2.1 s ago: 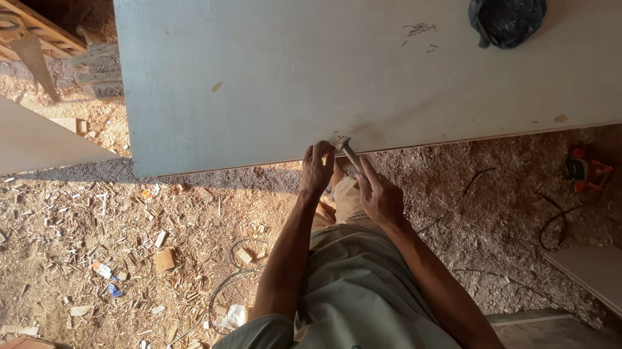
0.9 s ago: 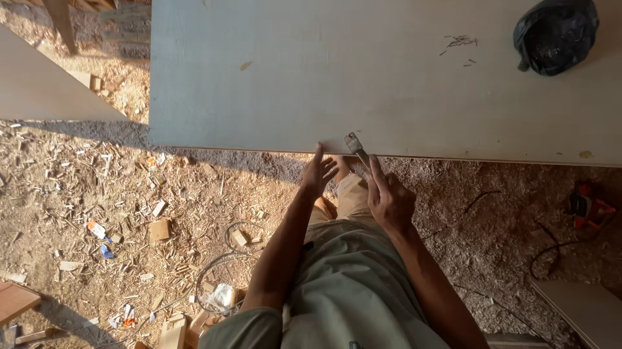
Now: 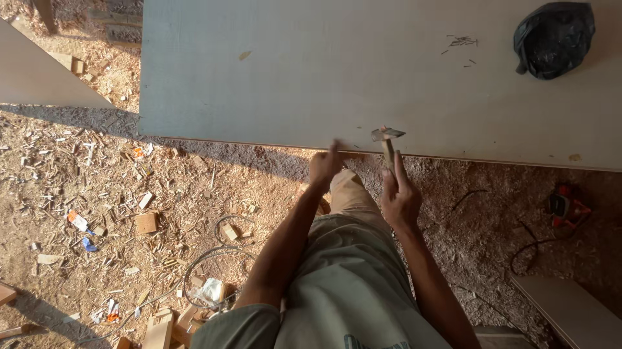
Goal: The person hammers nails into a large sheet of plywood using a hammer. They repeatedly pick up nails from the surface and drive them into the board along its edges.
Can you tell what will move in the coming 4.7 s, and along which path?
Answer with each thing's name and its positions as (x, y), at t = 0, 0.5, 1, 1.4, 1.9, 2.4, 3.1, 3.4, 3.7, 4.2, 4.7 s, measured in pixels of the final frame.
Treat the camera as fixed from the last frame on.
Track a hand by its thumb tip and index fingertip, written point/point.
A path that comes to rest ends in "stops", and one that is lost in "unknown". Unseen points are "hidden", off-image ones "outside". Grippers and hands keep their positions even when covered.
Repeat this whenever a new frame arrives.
hammer with wooden handle: (390, 153) (393, 171) (392, 181) (396, 168) (400, 169) (403, 165) (386, 162) (363, 168) (365, 167) (358, 167) (363, 162)
left hand: (335, 145)/(338, 165) (356, 153)/(358, 149) (349, 142)/(354, 138) (351, 147)/(355, 144) (349, 144)/(356, 135) (350, 147)/(356, 137) (327, 151)/(332, 159) (327, 146)/(336, 152) (329, 148)/(335, 155) (331, 149)/(339, 155) (329, 147)/(333, 153)
right hand: (388, 174)/(399, 155) (388, 189)/(400, 173) (390, 200)/(399, 185) (391, 186)/(403, 173) (393, 186)/(402, 175) (397, 179)/(407, 167) (387, 173)/(384, 161) (360, 184)/(365, 169) (361, 185)/(373, 166) (367, 184)/(366, 164) (373, 179)/(372, 158)

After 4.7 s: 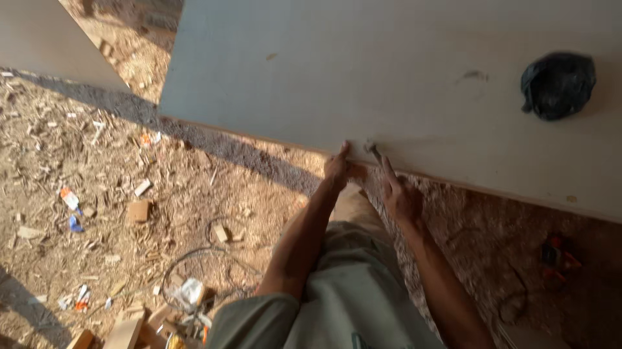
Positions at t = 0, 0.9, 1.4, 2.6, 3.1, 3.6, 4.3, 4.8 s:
hammer with wooden handle: (379, 159) (376, 162) (376, 165) (551, 167) (518, 157) (415, 163) (396, 198) (371, 169)
small dark nail: hidden hidden hidden hidden (351, 99) (311, 144) (323, 141) (323, 141)
left hand: (346, 142)/(348, 150) (347, 141)/(351, 152) (346, 138)/(352, 153) (470, 74)/(467, 68) (348, 98)/(349, 94) (311, 141)/(313, 141) (325, 142)/(328, 140) (324, 143)/(326, 141)
right hand: (386, 178)/(389, 157) (376, 177)/(383, 156) (375, 179)/(382, 159) (540, 180)/(556, 169) (510, 172)/(525, 158) (404, 179)/(413, 163) (385, 216)/(397, 203) (366, 191)/(380, 175)

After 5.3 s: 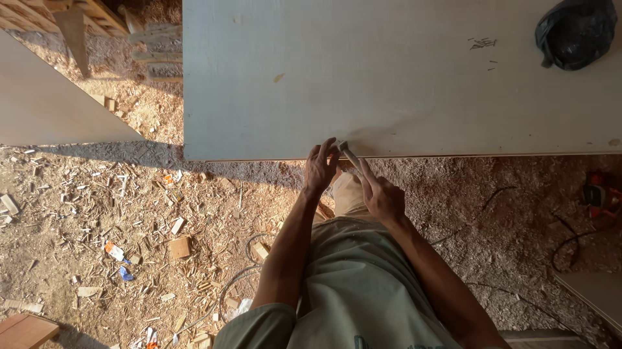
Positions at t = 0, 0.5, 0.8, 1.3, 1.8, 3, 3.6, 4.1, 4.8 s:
hammer with wooden handle: (354, 161) (354, 158) (350, 160) (361, 161) (352, 159) (533, 154) (504, 120) (374, 160) (366, 168)
small dark nail: hidden hidden hidden hidden hidden hidden (299, 126) (281, 154) (290, 153)
left hand: (338, 150)/(335, 137) (313, 151)/(320, 157) (314, 150)/(328, 155) (314, 149)/(324, 153) (312, 150)/(324, 156) (485, 53)/(489, 43) (295, 135)/(298, 123) (283, 153)/(283, 153) (290, 155)/(289, 152)
right hand: (361, 179)/(365, 158) (363, 178)/(367, 157) (359, 180)/(360, 160) (365, 175)/(372, 158) (361, 177)/(362, 159) (523, 170)/(539, 158) (495, 139)/(512, 122) (369, 182)/(377, 165) (361, 191)/(368, 176)

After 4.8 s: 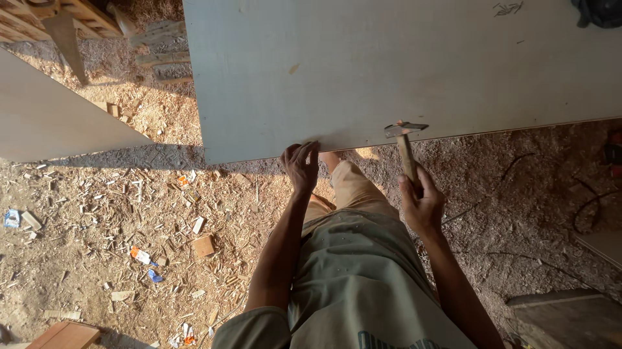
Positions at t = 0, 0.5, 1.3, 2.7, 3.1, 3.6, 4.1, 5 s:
hammer with wooden handle: (407, 153) (359, 147) (328, 150) (331, 159) (330, 153) (337, 154) (468, 154) (561, 124)
left hand: (318, 147)/(316, 144) (315, 145)/(306, 136) (314, 145)/(305, 136) (292, 147)/(299, 150) (292, 148)/(299, 152) (289, 147)/(304, 154) (418, 163)/(406, 162) (435, 82)/(434, 77)
right hand: (404, 178)/(409, 162) (368, 169)/(373, 151) (344, 170)/(344, 147) (344, 174)/(340, 154) (347, 171)/(342, 150) (351, 169)/(347, 149) (463, 174)/(478, 156) (551, 143)/(566, 127)

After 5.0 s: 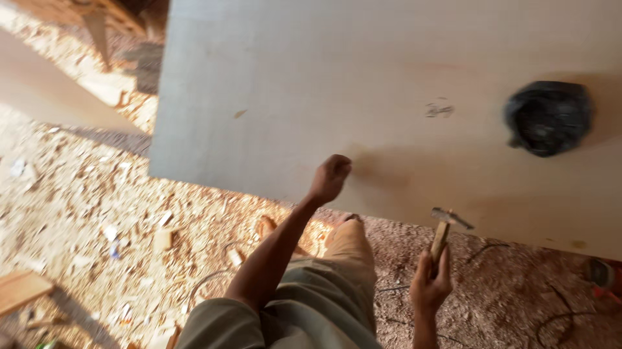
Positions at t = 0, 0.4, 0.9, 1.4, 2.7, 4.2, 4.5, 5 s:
hammer with wooden handle: (441, 238) (338, 194) (247, 223) (235, 219) (207, 208) (209, 201) (249, 213) (383, 236)
small dark nail: hidden (198, 192) (212, 196) (212, 194) hidden hidden hidden hidden
left hand: (345, 167)/(346, 162) (202, 195)/(199, 189) (208, 197)/(213, 195) (213, 197)/(214, 193) (198, 197)/(206, 202) (201, 189)/(214, 192) (206, 208)/(199, 201) (372, 144)/(373, 143)
right hand: (427, 254)/(446, 242) (331, 218)/(345, 196) (245, 243)/(253, 223) (234, 240)/(240, 220) (220, 228)/(217, 206) (227, 218)/(219, 199) (255, 236)/(260, 214) (371, 254)/(379, 246)

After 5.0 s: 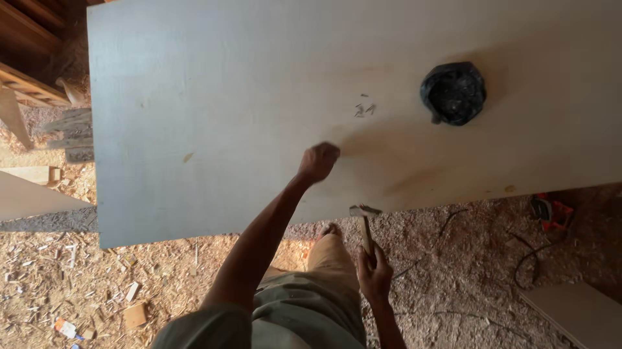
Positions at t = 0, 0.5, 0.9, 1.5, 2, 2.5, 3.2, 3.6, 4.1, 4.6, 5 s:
hammer with wooden handle: (366, 232) (436, 229) (411, 189) (396, 200) (365, 179) (249, 237) (225, 248) (217, 247) (207, 247) (209, 253) (183, 255)
small dark nail: hidden hidden hidden hidden hidden hidden hidden hidden (179, 265) (160, 249) (158, 252)
left hand: (334, 153)/(335, 152) (363, 94)/(363, 80) (354, 101)/(355, 93) (359, 89)/(359, 93) (264, 176)/(266, 177) (205, 202)/(208, 200) (195, 219)/(190, 210) (192, 234)/(196, 228) (176, 267)/(182, 264) (159, 250)/(162, 249) (158, 252)/(156, 249)
right hand: (361, 251)/(366, 242) (432, 247)/(438, 237) (409, 206)/(410, 199) (398, 216)/(401, 206) (365, 199)/(373, 191) (249, 260)/(257, 248) (224, 271)/(234, 259) (218, 270)/(229, 263) (208, 273)/(220, 267) (212, 278)/(226, 268) (190, 276)/(198, 262)

